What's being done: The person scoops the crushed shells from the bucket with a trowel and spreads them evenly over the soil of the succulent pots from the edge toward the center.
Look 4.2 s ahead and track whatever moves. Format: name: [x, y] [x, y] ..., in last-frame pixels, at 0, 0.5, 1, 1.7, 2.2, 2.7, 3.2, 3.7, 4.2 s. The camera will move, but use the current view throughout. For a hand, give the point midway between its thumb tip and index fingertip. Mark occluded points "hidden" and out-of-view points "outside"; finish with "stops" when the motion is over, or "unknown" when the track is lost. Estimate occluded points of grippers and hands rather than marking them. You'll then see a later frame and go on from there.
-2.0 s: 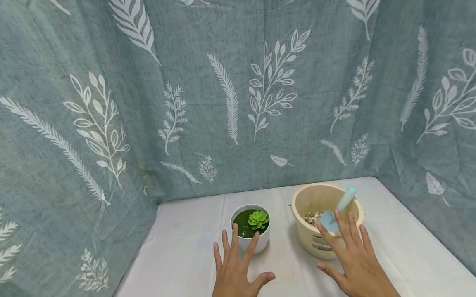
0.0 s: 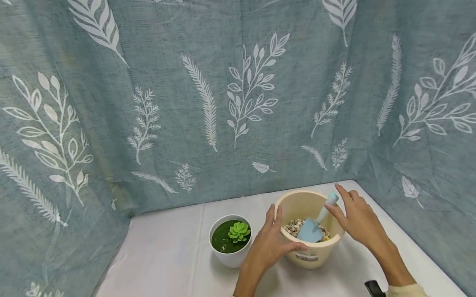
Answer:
light blue trowel: [317, 223] [314, 214] [313, 213] [308, 217] [307, 218] [312, 216] [327, 212] [325, 207] [278, 211]
left hand: [282, 221] [282, 221] [282, 221] [283, 221] [283, 221] [283, 221] [281, 220] [277, 219] [218, 226]
right hand: [318, 197] [306, 197] [298, 201] [301, 200] [304, 201] [316, 200] [335, 197] [334, 191] [289, 191]

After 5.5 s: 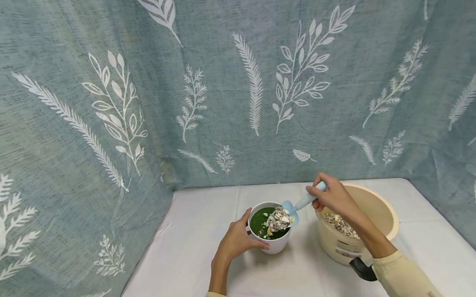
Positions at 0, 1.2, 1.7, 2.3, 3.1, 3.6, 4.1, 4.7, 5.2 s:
light blue trowel: [295, 208] [276, 208] [272, 202] [327, 193] [359, 206] [355, 213] [352, 214] [358, 211] [374, 205]
left hand: [250, 222] [250, 223] [250, 222] [259, 216] [326, 222] stops
right hand: [297, 188] [277, 190] [271, 189] [337, 181] [347, 197] [350, 193] [348, 197] [365, 195] [388, 191]

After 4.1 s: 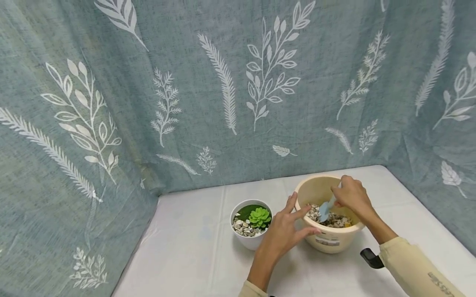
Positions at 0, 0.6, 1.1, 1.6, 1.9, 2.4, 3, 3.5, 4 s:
light blue trowel: [328, 205] [333, 202] [347, 194] [321, 189] [291, 191] [261, 201] [255, 194] [299, 183] [338, 195]
left hand: [304, 216] [304, 216] [304, 217] [292, 216] [247, 218] [231, 222] [232, 221] [238, 215] [300, 210]
right hand: [324, 189] [339, 186] [359, 180] [332, 174] [299, 176] [261, 184] [251, 186] [307, 174] [330, 186]

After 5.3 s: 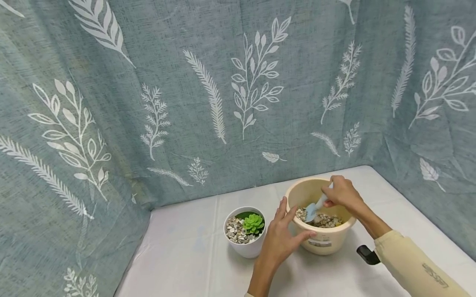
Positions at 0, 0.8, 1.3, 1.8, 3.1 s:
light blue trowel: [316, 207] [332, 198] [326, 190] [278, 194] [268, 199]
left hand: [295, 216] [294, 214] [283, 211] [225, 219] unknown
right hand: [314, 190] [340, 184] [333, 177] [284, 181] [266, 180]

